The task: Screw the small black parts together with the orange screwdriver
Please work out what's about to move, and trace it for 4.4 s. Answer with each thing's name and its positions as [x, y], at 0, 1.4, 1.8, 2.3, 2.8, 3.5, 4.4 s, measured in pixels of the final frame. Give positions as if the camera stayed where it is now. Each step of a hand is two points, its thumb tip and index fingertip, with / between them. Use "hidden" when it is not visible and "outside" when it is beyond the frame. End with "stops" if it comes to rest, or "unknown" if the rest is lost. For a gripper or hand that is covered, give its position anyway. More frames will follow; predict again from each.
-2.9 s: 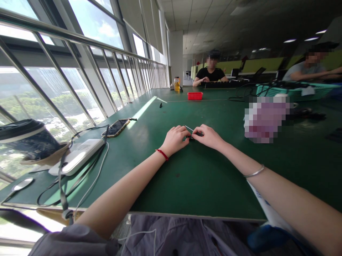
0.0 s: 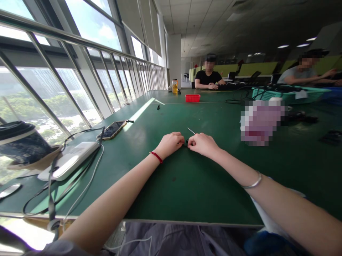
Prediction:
smaller black plastic part: [186, 144] [186, 137] [187, 137] [188, 135] [188, 134] hidden hidden
left hand: [181, 142]/[183, 145] [186, 136]/[185, 139] [186, 135]/[184, 139] [189, 137]/[185, 138] [189, 136]/[187, 136] [188, 145]/[188, 143] [189, 143]/[190, 142]
right hand: [191, 146]/[189, 148] [191, 137]/[190, 140] [191, 137]/[191, 138] [192, 135]/[190, 136] [192, 135]/[190, 136] [196, 133]/[195, 135] [193, 141]/[195, 144]

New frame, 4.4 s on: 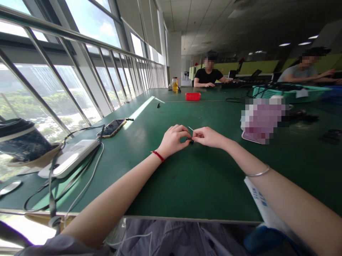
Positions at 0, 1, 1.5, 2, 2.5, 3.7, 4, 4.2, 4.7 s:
orange and black screwdriver: [196, 134] [200, 140] [200, 138] [199, 138] [199, 138] [205, 120] [205, 121] [208, 122] [207, 123]
larger black plastic part: [191, 141] [172, 131] [136, 133] [130, 133] [131, 132] [142, 133] [192, 144] [196, 146] [195, 145]
left hand: [190, 141]/[190, 140] [172, 133]/[172, 133] [137, 131]/[135, 131] [129, 130]/[126, 130] [131, 131]/[128, 131] [143, 132]/[142, 133] [192, 145]/[192, 145] [196, 147]/[196, 147] [196, 148]/[196, 147]
right hand: [193, 139]/[195, 142] [205, 141]/[197, 140] [205, 140]/[198, 138] [205, 140]/[198, 138] [204, 140]/[198, 138] [203, 121]/[204, 118] [203, 116]/[204, 111] [205, 116]/[205, 113] [204, 119]/[206, 117]

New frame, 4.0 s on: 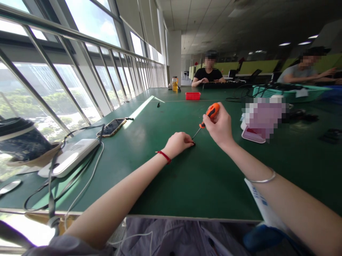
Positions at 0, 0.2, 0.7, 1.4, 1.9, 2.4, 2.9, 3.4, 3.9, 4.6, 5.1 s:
right hand: [204, 115]/[204, 110] [205, 115]/[205, 112] [204, 118]/[207, 117] [205, 118]/[212, 119] [205, 118]/[207, 111] [208, 111]/[210, 113] [207, 115]/[209, 107] [207, 114]/[208, 106] [204, 114]/[211, 110] [204, 117]/[207, 109] [203, 117]/[205, 109]

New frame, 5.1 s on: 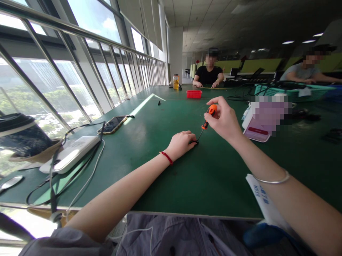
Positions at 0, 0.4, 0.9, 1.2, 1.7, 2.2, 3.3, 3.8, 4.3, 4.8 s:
right hand: [205, 114]/[207, 107] [203, 115]/[206, 112] [198, 115]/[206, 118] [200, 115]/[207, 107] [200, 115]/[205, 107] [202, 117]/[206, 107] [201, 119]/[206, 106] [202, 120]/[204, 109] [202, 117]/[205, 108] [201, 114]/[207, 109]

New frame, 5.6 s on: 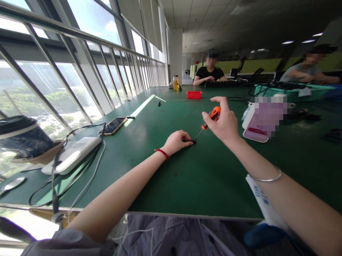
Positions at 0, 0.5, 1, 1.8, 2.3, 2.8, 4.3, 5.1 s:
orange and black screwdriver: [208, 122] [208, 122] [208, 122] [207, 124] [206, 120] [208, 121] [204, 124] [202, 118]
left hand: [192, 144]/[189, 143] [192, 144]/[189, 143] [192, 144]/[189, 143] [193, 144]/[189, 143] [193, 144]/[190, 143] [192, 144]/[189, 143] [188, 140]/[187, 139] [187, 140]/[186, 140]
right hand: [203, 114]/[209, 103] [204, 115]/[209, 107] [202, 115]/[208, 107] [202, 119]/[203, 118] [200, 116]/[209, 104] [202, 116]/[209, 106] [199, 118]/[201, 116] [200, 107]/[203, 113]

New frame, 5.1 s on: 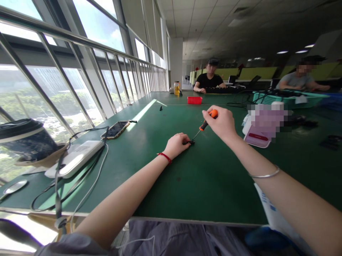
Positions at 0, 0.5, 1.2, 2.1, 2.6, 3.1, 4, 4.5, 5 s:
orange and black screwdriver: [205, 124] [213, 128] [210, 132] [207, 134] [206, 134] [204, 130] stops
right hand: [203, 113]/[206, 119] [215, 119]/[216, 127] [212, 122]/[214, 131] [206, 125]/[209, 130] [203, 125]/[207, 128] [205, 129]/[207, 122] [206, 127]/[206, 121] [202, 130]/[207, 118] [202, 130]/[204, 119]

